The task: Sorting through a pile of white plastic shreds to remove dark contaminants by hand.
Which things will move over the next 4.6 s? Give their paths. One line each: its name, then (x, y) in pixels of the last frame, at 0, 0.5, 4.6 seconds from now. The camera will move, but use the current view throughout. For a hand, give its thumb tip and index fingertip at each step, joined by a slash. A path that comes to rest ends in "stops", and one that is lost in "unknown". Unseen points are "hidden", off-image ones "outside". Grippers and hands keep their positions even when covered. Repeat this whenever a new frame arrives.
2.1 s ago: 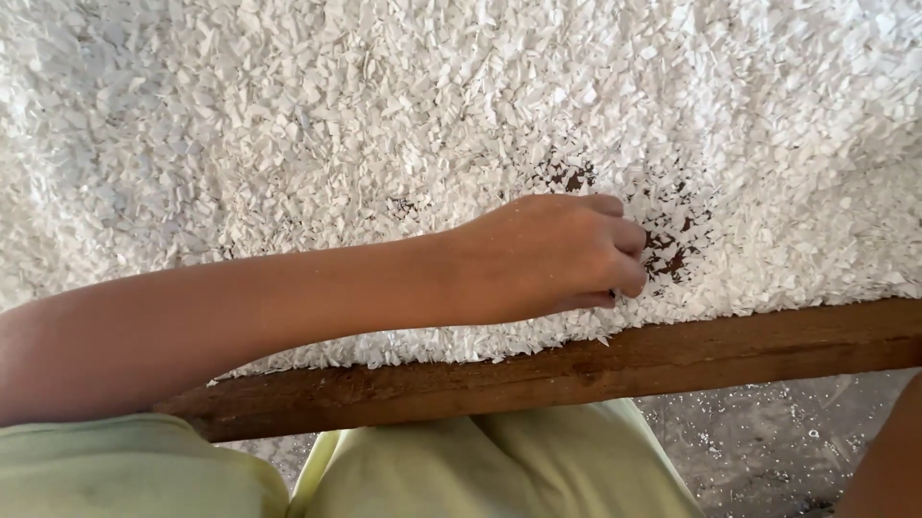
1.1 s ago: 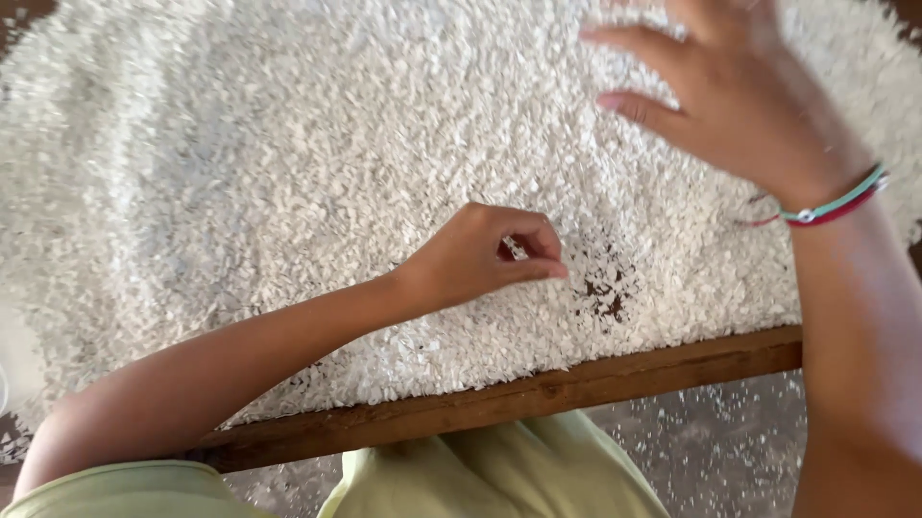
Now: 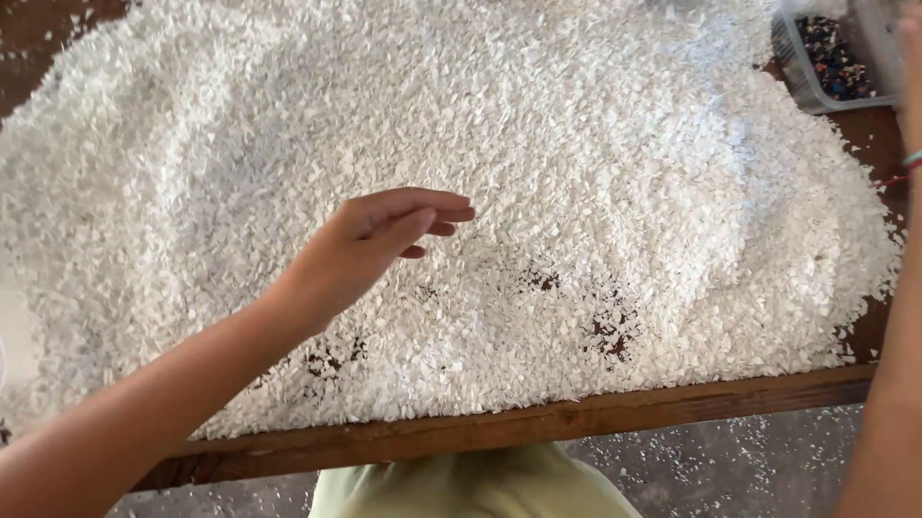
pile of white plastic shreds: (447, 180) (447, 180) (431, 279)
left hand: (433, 225)/(466, 210) (375, 225)/(376, 220) (418, 270)/(409, 277)

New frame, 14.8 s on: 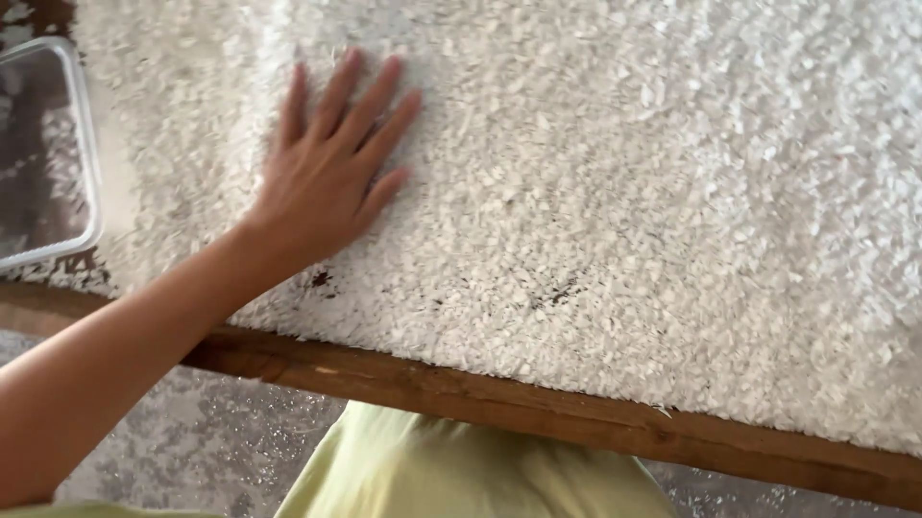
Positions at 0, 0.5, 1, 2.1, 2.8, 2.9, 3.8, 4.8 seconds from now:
pile of white plastic shreds: (533, 180) (532, 147) (601, 133) (608, 84) (625, 111) (623, 112) (618, 93) (650, 97)
left hand: (414, 166)/(419, 85) (779, 349)/(841, 286) (458, 60)/outside (408, 53)/(422, 3) outside (312, 2)/outside outside (458, 90)/(432, 18)

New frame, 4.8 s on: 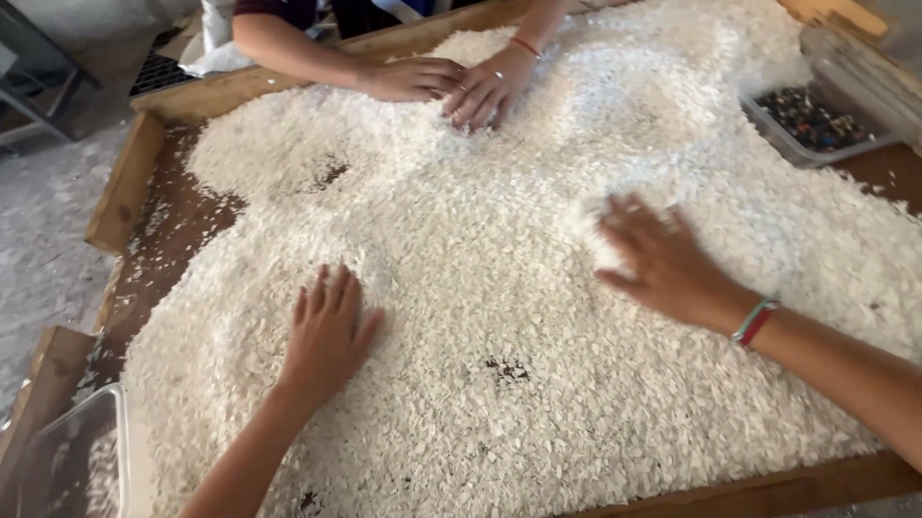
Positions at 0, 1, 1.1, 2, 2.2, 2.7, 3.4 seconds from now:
pile of white plastic shreds: (504, 273) (473, 265) (467, 268) (434, 316) (444, 335) (460, 347) (478, 269)
left hand: (385, 316)/(359, 282) (411, 328)/(406, 271) (442, 359)/(446, 305) (441, 362)/(436, 316) (424, 345)/(424, 316) (413, 351)/(418, 319) (421, 365)/(408, 356)
right hand: (597, 280)/(592, 221) (629, 214)/(616, 189) (599, 178)/(590, 163) (573, 406)/(528, 357) (580, 440)/(517, 372) (609, 297)/(579, 270) (560, 353)/(550, 303)

